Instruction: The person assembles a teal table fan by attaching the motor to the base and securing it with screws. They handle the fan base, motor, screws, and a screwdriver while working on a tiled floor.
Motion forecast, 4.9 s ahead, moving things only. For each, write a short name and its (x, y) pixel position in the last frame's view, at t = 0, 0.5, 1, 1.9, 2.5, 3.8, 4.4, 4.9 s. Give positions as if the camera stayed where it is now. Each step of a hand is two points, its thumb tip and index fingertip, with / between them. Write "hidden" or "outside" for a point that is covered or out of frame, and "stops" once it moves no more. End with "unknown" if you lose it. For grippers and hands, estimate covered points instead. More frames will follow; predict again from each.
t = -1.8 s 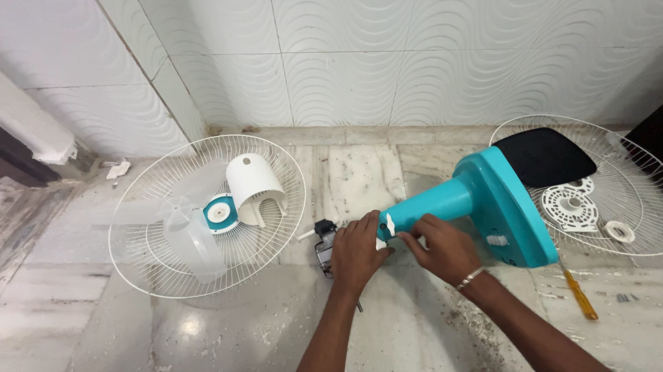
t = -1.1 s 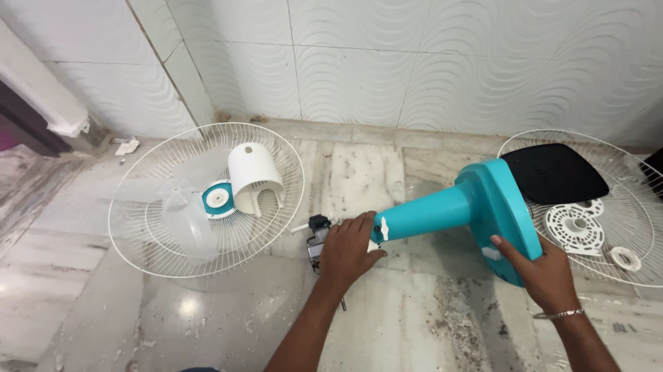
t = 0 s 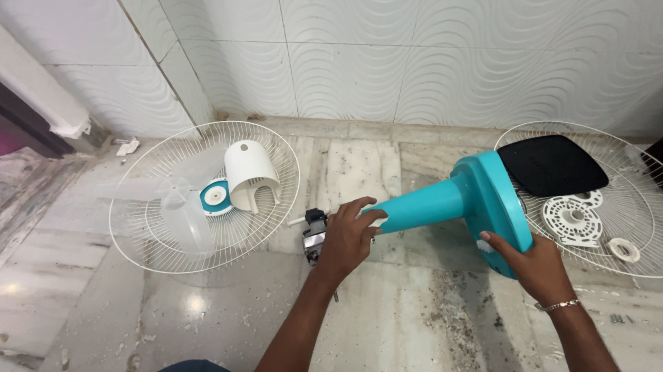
left hand: (377, 230)/(383, 217) (369, 223)/(375, 203) (364, 231)/(387, 220) (372, 232)/(388, 228) (386, 221)/(373, 207) (387, 234)/(382, 209) (385, 247)/(368, 203) (370, 236)/(384, 237)
right hand: (486, 240)/(503, 250) (485, 240)/(499, 248) (488, 238)/(505, 252) (487, 237)/(504, 251) (485, 234)/(500, 242) (489, 218)/(512, 180) (487, 222)/(514, 181) (487, 224)/(516, 181)

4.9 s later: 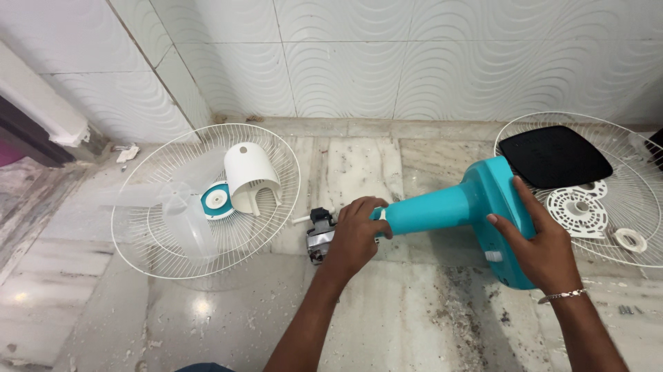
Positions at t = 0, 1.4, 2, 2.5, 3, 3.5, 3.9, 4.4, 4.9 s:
left hand: (373, 236)/(387, 236) (396, 231)/(380, 210) (366, 220)/(381, 199) (391, 223)/(375, 213) (374, 219)/(379, 198) (395, 222)/(371, 218) (379, 229)/(388, 216) (388, 219)/(367, 215) (389, 224)/(377, 214)
right hand: (491, 220)/(519, 176) (491, 219)/(518, 176) (491, 219)/(517, 177) (489, 219)/(517, 176) (490, 220)/(517, 177) (489, 221)/(514, 178) (487, 221)/(514, 179) (488, 219)/(499, 189) (487, 218)/(497, 187)

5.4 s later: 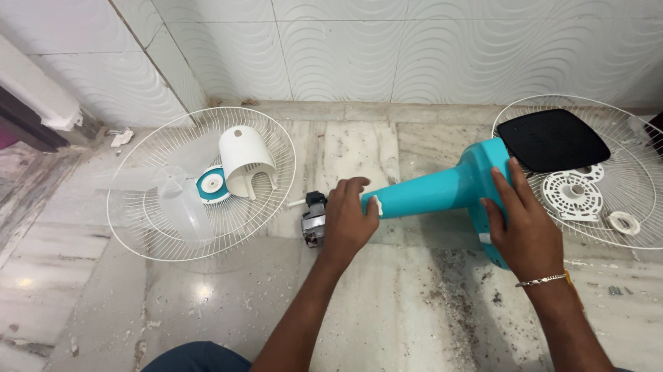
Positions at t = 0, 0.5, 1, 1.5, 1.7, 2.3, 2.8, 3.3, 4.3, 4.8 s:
left hand: (373, 199)/(367, 180) (375, 213)/(381, 196) (367, 208)/(359, 191) (386, 204)/(366, 198) (384, 208)/(374, 194) (382, 220)/(376, 191) (364, 215)/(383, 199) (368, 204)/(383, 205) (388, 202)/(366, 199) (384, 208)/(369, 198)

